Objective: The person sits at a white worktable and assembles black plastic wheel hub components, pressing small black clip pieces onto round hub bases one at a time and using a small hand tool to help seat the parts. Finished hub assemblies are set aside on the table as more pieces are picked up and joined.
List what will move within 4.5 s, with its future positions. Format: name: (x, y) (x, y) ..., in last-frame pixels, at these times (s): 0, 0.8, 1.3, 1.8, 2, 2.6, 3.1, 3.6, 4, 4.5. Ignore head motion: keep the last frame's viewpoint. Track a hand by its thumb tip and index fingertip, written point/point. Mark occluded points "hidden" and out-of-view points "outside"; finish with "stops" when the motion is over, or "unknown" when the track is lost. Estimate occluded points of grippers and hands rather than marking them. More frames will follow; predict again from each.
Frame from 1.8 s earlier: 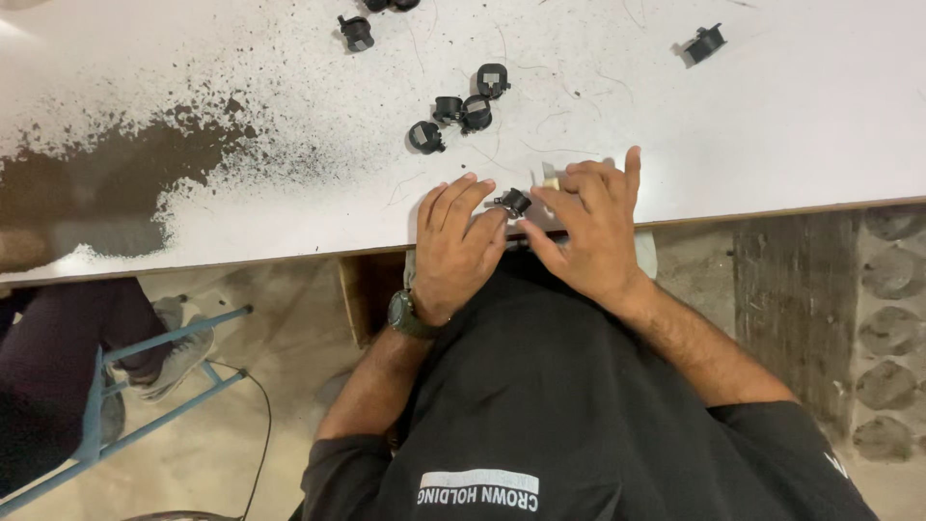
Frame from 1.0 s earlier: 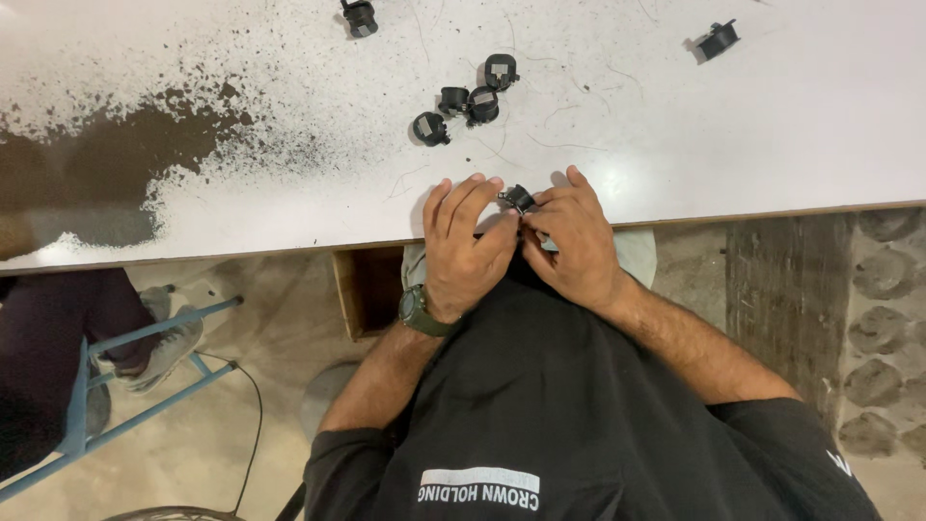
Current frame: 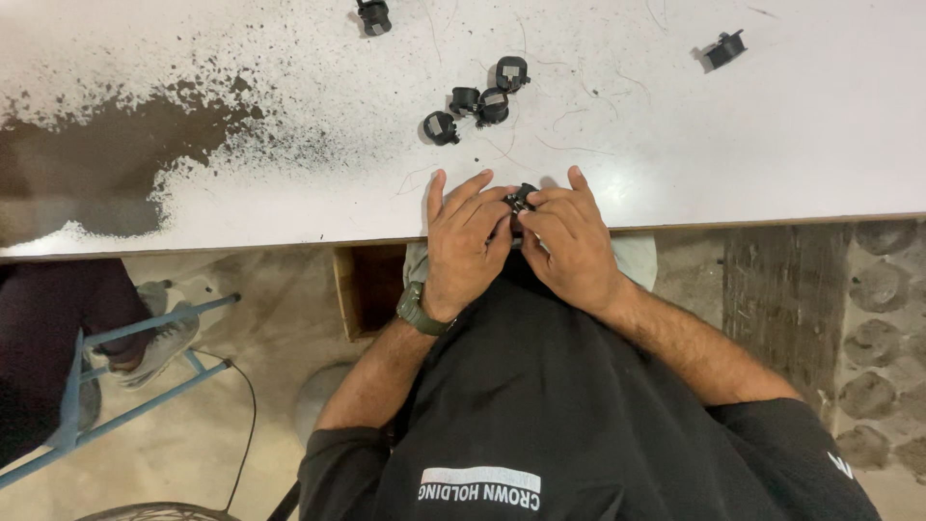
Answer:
small blade tool with taped handle: (532, 206) (536, 176) (536, 180) (531, 224) (530, 222) (578, 176) (536, 165) (543, 234) (541, 161) (542, 171)
black plastic hub: (522, 198) (526, 201) (527, 209) (525, 209) (525, 208) (629, 136) stops
black plastic hub: (440, 127) (440, 127) (440, 127) (440, 127) (440, 127) (443, 139) (513, 198) (519, 189) (526, 192) (524, 196)
left hand: (505, 216)/(507, 212) (486, 215)/(488, 204) (494, 217)/(490, 213) (507, 222)/(500, 216) (506, 221)/(499, 217) (457, 141)/(449, 126) (486, 198)/(502, 161) (509, 206)/(513, 189) (510, 205)/(514, 194) (523, 218)/(510, 222)
right hand: (529, 226)/(525, 218) (515, 221)/(527, 191) (519, 230)/(523, 196) (532, 239)/(533, 225) (532, 236)/(533, 224) (581, 200)/(566, 190) (513, 217)/(525, 185) (539, 267)/(547, 257) (523, 213)/(531, 175) (520, 216)/(536, 185)

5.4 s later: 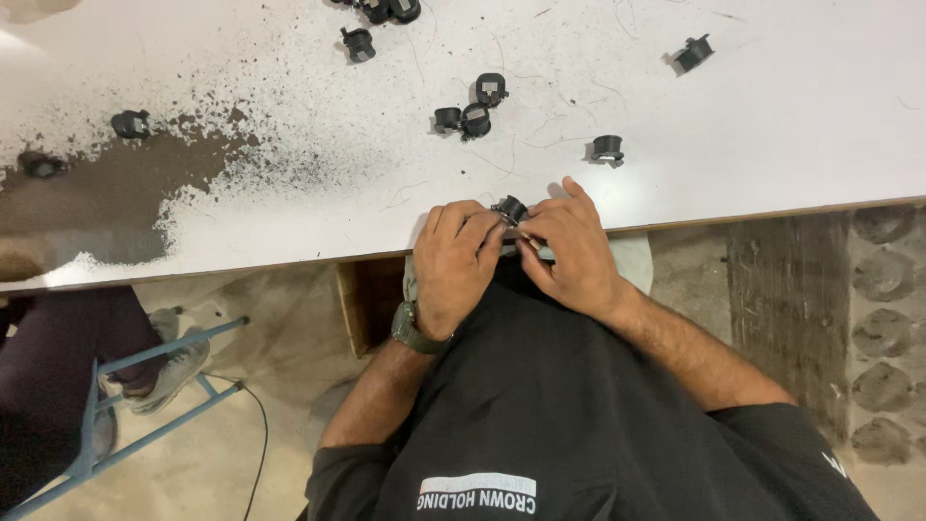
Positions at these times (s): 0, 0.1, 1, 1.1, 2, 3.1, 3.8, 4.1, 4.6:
small blade tool with taped handle: (522, 226) (524, 224) (521, 227) (524, 222) (520, 224) (525, 217) (525, 180) (525, 184) (532, 183)
left hand: (499, 226)/(497, 216) (499, 227)/(497, 215) (494, 223)/(492, 217) (494, 222)/(492, 216) (497, 225)/(495, 218) (485, 220)/(477, 203) (489, 222)/(490, 214) (485, 212)/(481, 209) (489, 221)/(481, 217)
right hand: (524, 245)/(524, 229) (527, 239)/(525, 224) (527, 238)/(525, 227) (527, 241)/(527, 236) (523, 238)/(521, 227) (530, 231)/(518, 226) (508, 227)/(515, 195) (513, 231)/(515, 200) (519, 230)/(520, 199)

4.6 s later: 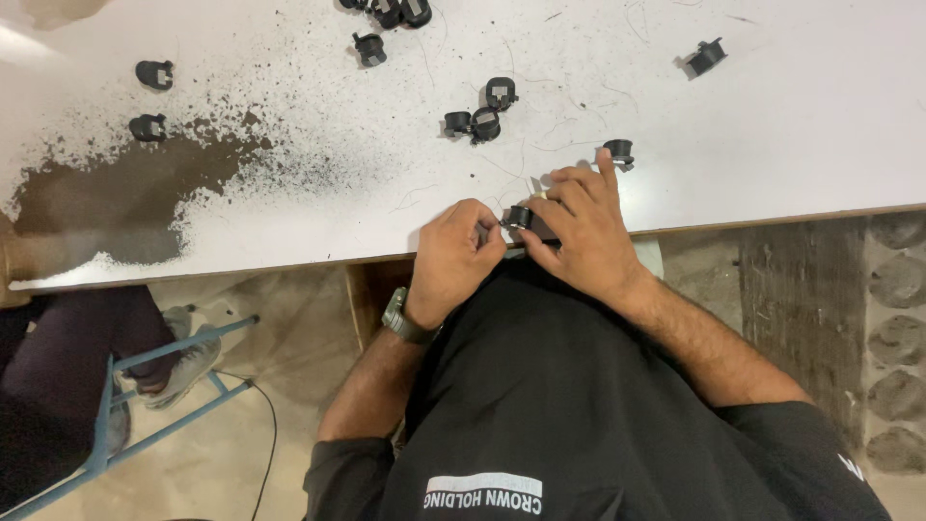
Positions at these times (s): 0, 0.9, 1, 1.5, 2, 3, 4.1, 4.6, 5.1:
small blade tool with taped handle: (540, 190) (531, 218) (537, 212) (569, 184) (544, 184) (567, 214) (542, 226) stops
black plastic hub: (518, 217) (523, 205) (554, 169) (601, 123) stops
black plastic hub: (485, 124) (485, 124) (485, 124) (492, 176) (525, 213) stops
left hand: (496, 227)/(489, 224) (507, 226)/(502, 219) (496, 195)/(485, 180) (503, 187)/(499, 152) (513, 234)/(524, 192) (529, 253)/(518, 230) (521, 226)/(520, 218) stops
right hand: (527, 236)/(528, 205) (540, 230)/(532, 219) (566, 195)/(562, 185) (561, 220)/(554, 196) (527, 232)/(536, 199) (566, 230)/(563, 220) (544, 240)/(543, 229) (544, 246)/(545, 241) (543, 241)/(539, 234)

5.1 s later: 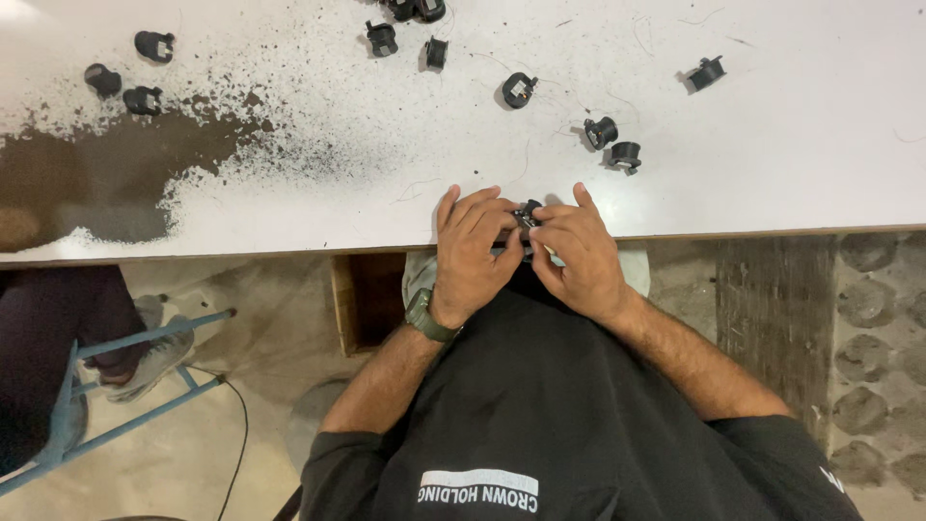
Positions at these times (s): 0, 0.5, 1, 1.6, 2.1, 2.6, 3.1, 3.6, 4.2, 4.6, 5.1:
small blade tool with taped handle: (535, 229) (545, 191) (538, 196) (548, 229) (543, 236) (600, 195) (570, 174) (557, 185) (539, 222) stops
black plastic hub: (528, 214) (528, 217) (529, 222) (536, 224) (540, 227) (602, 147) stops
black plastic hub: (518, 90) (518, 90) (518, 90) (518, 90) (518, 90) (520, 89) (541, 195) (533, 203) stops
left hand: (515, 231)/(514, 225) (504, 216)/(503, 208) (507, 235)/(511, 225) (518, 232)/(508, 231) (526, 237)/(516, 235) (497, 138)/(505, 76) (544, 211)/(532, 179) (514, 217)/(516, 206) (512, 225)/(514, 217) stops
right hand: (538, 243)/(536, 236) (529, 235)/(536, 207) (522, 243)/(532, 210) (545, 245)/(544, 238) (544, 250)/(548, 241) (605, 199)/(607, 190) (542, 231)/(556, 190) (536, 223)/(549, 203) (543, 238)/(544, 228) stops

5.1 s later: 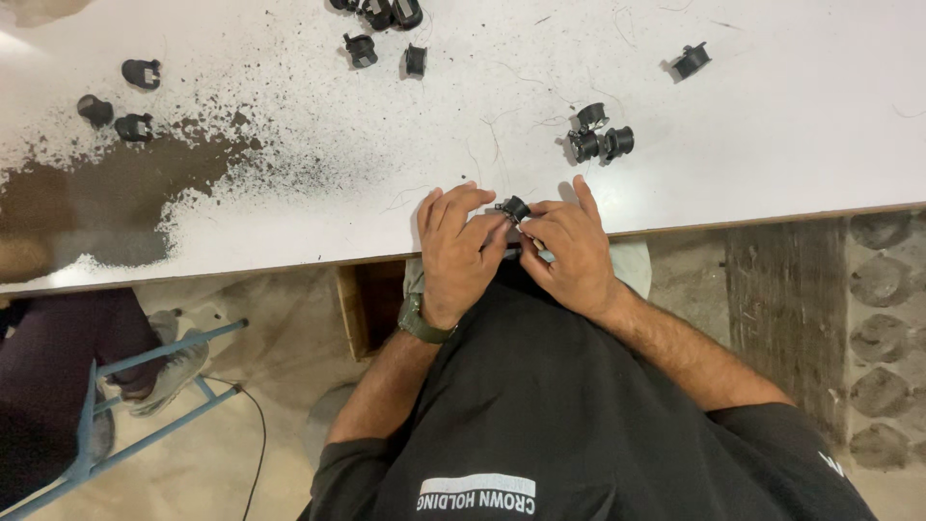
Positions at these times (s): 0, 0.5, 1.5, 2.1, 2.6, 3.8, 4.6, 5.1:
small blade tool with taped handle: (524, 224) (522, 227) (547, 184) (532, 190) (532, 192) (528, 229) (534, 173) outside
left hand: (501, 224)/(499, 220) (499, 225)/(497, 219) (493, 204)/(491, 201) (494, 215)/(492, 205) (487, 225)/(486, 217) (502, 231)/(499, 223) (453, 217)/(448, 211) (316, 228)/(307, 224)
right hand: (528, 239)/(527, 230) (525, 237)/(524, 235) (530, 229)/(535, 198) (512, 233)/(524, 205) (511, 232)/(524, 208) (530, 241)/(530, 231) (548, 176)/(554, 165) outside

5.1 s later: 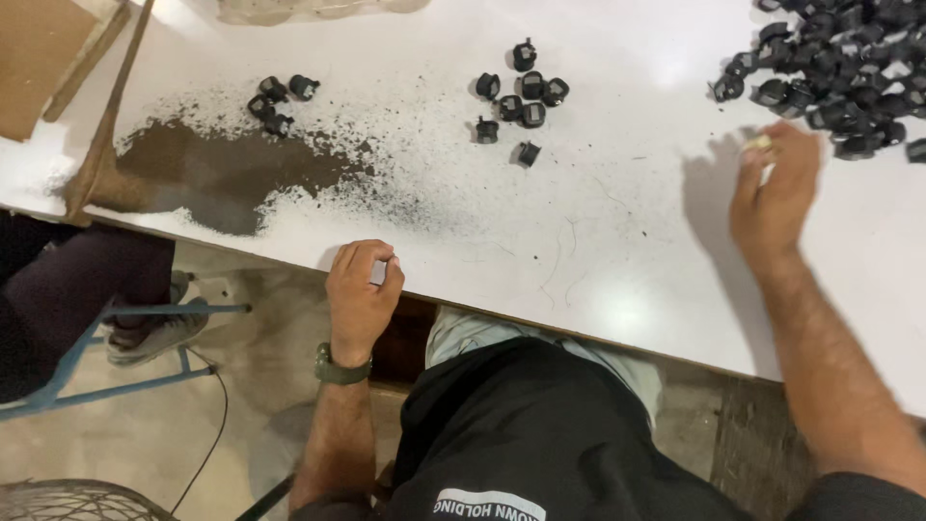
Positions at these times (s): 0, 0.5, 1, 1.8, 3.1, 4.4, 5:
small blade tool with taped handle: (757, 145) (516, 296) (641, 296) (656, 299) (594, 297) (579, 321) (573, 327)
bunch of black plastic hubs: (279, 104) (272, 87) (289, 82) (579, 241) stops
black plastic hub: hidden hidden hidden (538, 262) (573, 309) stops
left hand: (391, 262)/(386, 256) (321, 68)/(266, 17) (323, 67)/(315, 53) (528, 235)/(524, 219) (548, 315)/(561, 304) (561, 322)/(565, 316) (553, 317)/(556, 314)
right hand: (752, 154)/(759, 135) (513, 308)/(509, 301) (643, 302)/(627, 297) (652, 308)/(652, 301) (566, 324)/(585, 309) (571, 334)/(579, 327) (569, 336)/(573, 338)

